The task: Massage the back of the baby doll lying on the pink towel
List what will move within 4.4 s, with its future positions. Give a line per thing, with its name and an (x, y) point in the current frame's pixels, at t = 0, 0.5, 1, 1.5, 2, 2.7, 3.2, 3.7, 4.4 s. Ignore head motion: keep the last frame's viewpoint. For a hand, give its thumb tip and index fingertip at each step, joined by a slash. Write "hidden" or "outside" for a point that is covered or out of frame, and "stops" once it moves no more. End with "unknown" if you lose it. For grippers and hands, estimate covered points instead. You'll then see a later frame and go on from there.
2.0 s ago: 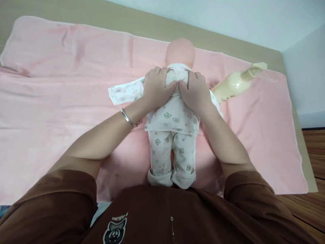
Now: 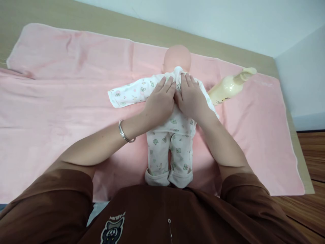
right hand: (175, 90)/(180, 75) (171, 93)/(176, 78) (173, 92)/(178, 82) (180, 84)/(182, 81) (180, 81)/(181, 80) (179, 85)/(178, 89) (179, 81)/(181, 83) stops

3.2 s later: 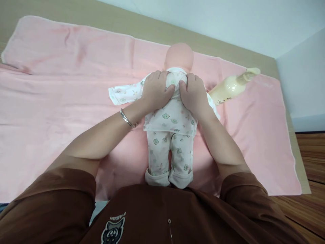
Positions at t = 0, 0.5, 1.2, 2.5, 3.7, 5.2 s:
left hand: (172, 86)/(170, 77) (176, 84)/(170, 75) (173, 84)/(168, 79) (174, 94)/(173, 82) (176, 86)/(171, 75) (175, 83)/(174, 75)
right hand: (181, 80)/(183, 82) (180, 80)/(185, 81) (181, 81)/(186, 82) (185, 77)/(183, 82) (180, 87)/(180, 77) (174, 99)/(168, 80)

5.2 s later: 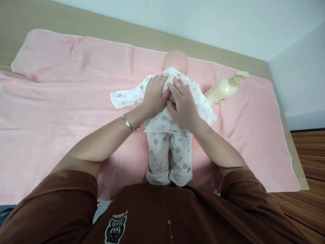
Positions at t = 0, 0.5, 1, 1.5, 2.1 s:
left hand: (172, 86)/(171, 79) (173, 88)/(171, 78) (172, 87)/(171, 78) (199, 74)/(203, 74) (244, 37)/(240, 72)
right hand: (172, 101)/(165, 84) (174, 99)/(169, 80) (172, 100)/(170, 82) (254, 49)/(258, 27) (224, 55)/(221, 50)

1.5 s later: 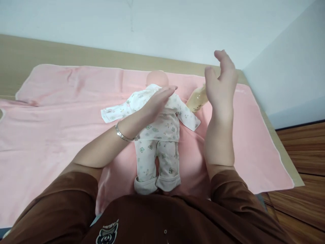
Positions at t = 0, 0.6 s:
left hand: (172, 89)/(178, 87) (196, 61)/(206, 83)
right hand: (209, 67)/(209, 51) (191, 71)/(190, 68)

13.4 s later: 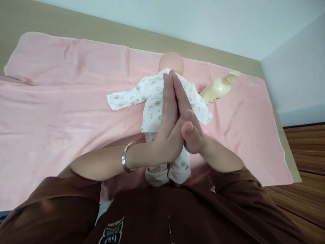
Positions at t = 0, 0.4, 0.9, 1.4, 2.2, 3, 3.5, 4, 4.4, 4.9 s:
left hand: (191, 119)/(185, 76) (195, 119)/(191, 73) (208, 157)/(211, 104) (209, 149)/(207, 86) (158, 86)/(163, 81) (159, 85)/(162, 81) (161, 84)/(163, 81) (160, 84)/(163, 81) (162, 85)/(161, 76) (170, 94)/(170, 85)
right hand: (181, 119)/(164, 71) (196, 98)/(172, 66) (200, 98)/(175, 77) (180, 99)/(177, 68) (168, 95)/(161, 85) (161, 112)/(159, 95) (166, 105)/(171, 88) (168, 94)/(175, 79) (162, 102)/(162, 86) (171, 89)/(179, 79)

